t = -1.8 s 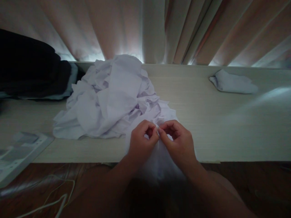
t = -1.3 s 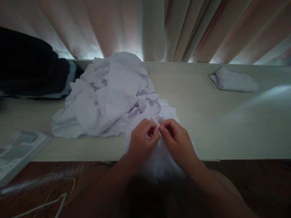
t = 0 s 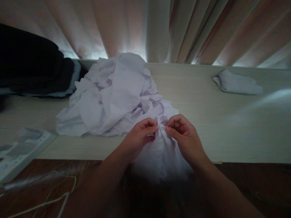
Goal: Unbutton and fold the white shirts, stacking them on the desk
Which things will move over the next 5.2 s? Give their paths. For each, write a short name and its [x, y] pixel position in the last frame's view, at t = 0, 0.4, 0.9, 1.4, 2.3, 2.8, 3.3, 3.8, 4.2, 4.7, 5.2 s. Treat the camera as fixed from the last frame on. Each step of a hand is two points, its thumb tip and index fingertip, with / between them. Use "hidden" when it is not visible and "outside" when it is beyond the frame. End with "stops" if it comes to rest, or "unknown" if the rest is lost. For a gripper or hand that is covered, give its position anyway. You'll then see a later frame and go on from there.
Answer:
white button-up shirt: [161, 147] [164, 147] [168, 147] [168, 146] [172, 148] [165, 148] [165, 149] [163, 151] [163, 152] [165, 151] [162, 152]
left hand: [160, 127]/[155, 130] [163, 128]/[161, 134] [167, 134]/[166, 133] [165, 132]/[164, 130] [163, 132]/[164, 129] [166, 136]/[165, 133] [167, 137]/[166, 136] [169, 140]/[169, 137] [169, 141]/[168, 139] [168, 130]/[163, 141] [162, 133]/[155, 142]
right hand: [166, 128]/[170, 127] [170, 124]/[177, 124] [183, 111]/[185, 111] [183, 140]/[187, 143] [195, 135]/[200, 141] [168, 137]/[166, 136] [171, 137]/[165, 136] [169, 139]/[166, 138] [168, 140]/[164, 139] [170, 135]/[166, 133] [164, 135]/[161, 133]

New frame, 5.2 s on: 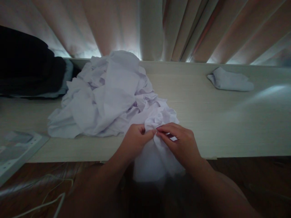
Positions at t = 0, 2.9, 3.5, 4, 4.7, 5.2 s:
white button-up shirt: [156, 150] [164, 149] [164, 164] outside hidden hidden
left hand: [157, 131]/[149, 141] [153, 132]/[149, 121] [147, 149]/[147, 151] [124, 185]/[141, 169] unknown

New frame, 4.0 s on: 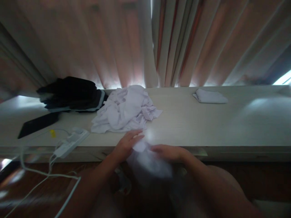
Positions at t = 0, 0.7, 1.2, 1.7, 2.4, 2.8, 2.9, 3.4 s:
white button-up shirt: [150, 160] [151, 184] [165, 184] [160, 174] [169, 120] [170, 134] [172, 134] [173, 135]
left hand: [136, 143]/[144, 137] [133, 144]/[129, 141] [141, 155]/[139, 143] [138, 152]/[136, 144] [155, 83]/[153, 75] [166, 117]/[165, 112] [166, 116]/[164, 111] [164, 116]/[163, 111]
right hand: [155, 158]/[153, 158] [174, 160]/[184, 156] [185, 158]/[184, 146] [190, 150]/[186, 151] [176, 83]/[179, 78] [183, 103]/[185, 100] [191, 109]/[193, 107] [212, 140]/[215, 144]

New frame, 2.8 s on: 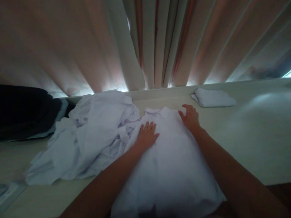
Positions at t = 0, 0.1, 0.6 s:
right hand: [181, 112]/[184, 107] [193, 121]/[195, 117] [233, 178]/[239, 186]

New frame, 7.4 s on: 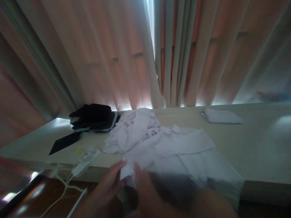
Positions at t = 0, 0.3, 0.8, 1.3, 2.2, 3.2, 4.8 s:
white button-up shirt: [184, 159] [191, 157] [189, 156] [186, 156] [187, 159] [191, 152] [194, 170]
left hand: [130, 160]/[131, 158] [168, 130]/[169, 134] [160, 145]/[158, 140] [154, 137]/[152, 138] [153, 152]/[153, 151] [170, 133]/[169, 127] [163, 187]/[165, 189]
right hand: [129, 215]/[134, 167] [176, 143]/[171, 142] [208, 132]/[208, 137] [211, 138]/[212, 142] [206, 143]/[204, 142] [208, 131]/[216, 129] outside

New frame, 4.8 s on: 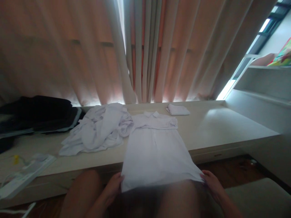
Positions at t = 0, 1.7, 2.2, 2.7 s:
white button-up shirt: [157, 151] hidden [138, 140] [141, 141]
white power strip: [26, 176] [26, 176] [26, 176] outside
left hand: [131, 171]/[133, 173] [98, 185]/[103, 180] unknown

